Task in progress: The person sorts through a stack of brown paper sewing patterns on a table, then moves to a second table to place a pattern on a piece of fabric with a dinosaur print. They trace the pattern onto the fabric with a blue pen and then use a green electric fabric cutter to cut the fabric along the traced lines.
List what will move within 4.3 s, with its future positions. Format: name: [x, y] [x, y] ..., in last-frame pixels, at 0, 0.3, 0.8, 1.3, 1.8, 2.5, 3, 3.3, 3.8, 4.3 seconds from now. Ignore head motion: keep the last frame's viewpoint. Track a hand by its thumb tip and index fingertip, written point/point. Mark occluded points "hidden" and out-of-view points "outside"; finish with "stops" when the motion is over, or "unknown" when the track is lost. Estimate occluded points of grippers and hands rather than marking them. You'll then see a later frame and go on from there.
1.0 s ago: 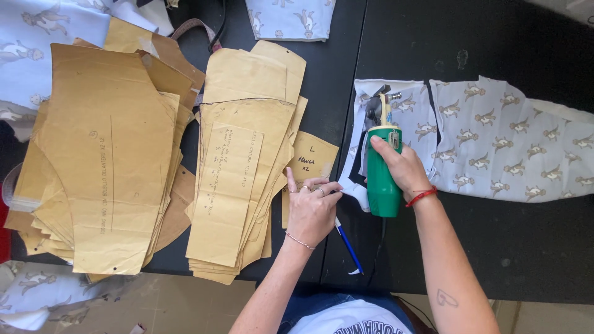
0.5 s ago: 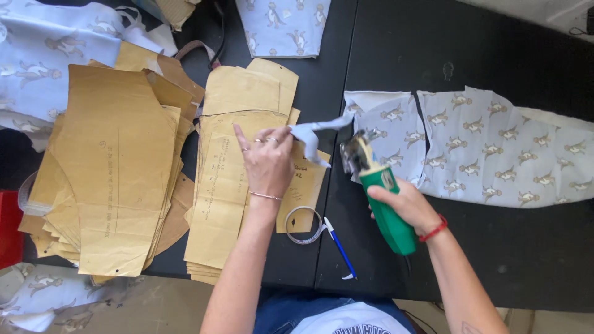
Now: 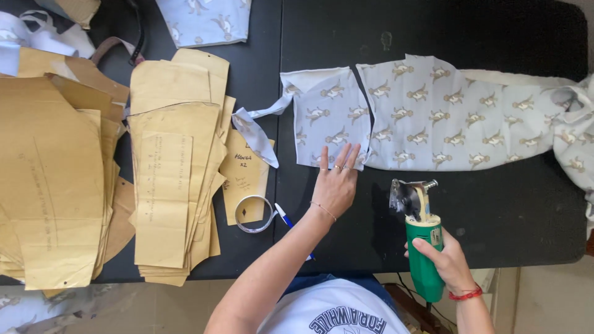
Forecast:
green electric fabric cutter: [422, 241] [423, 246] [401, 223] [384, 197] [364, 181] [347, 163] [336, 150] [376, 182] [412, 217] [427, 240]
small dinosaur-print fabric sleeve piece: [330, 121] [323, 166] [298, 183] [293, 181] [293, 181] [293, 181] [293, 181] [302, 181] [311, 102] [222, 8]
narrow pale blue fabric scrap strip: [274, 109] [284, 124] [281, 122] [281, 122] [281, 122] [281, 122] [281, 122] [281, 122] [281, 122] [301, 123]
left hand: [352, 180]/[355, 169] [315, 220]/[322, 219] [330, 189]/[299, 157] [339, 190]/[295, 152] [338, 191]/[296, 152] [339, 192]/[296, 143] [333, 191]/[296, 142] [286, 163]/[272, 144] [283, 83]/[263, 79] [296, 134]/[270, 103]
right hand: [414, 241]/[413, 231] [417, 247]/[412, 235] [390, 231]/[397, 219] [373, 207]/[381, 192] [349, 189]/[360, 177] [328, 170]/[343, 160] [321, 162]/[334, 150] [362, 193]/[366, 174] [403, 222]/[406, 208] [417, 245]/[422, 230]

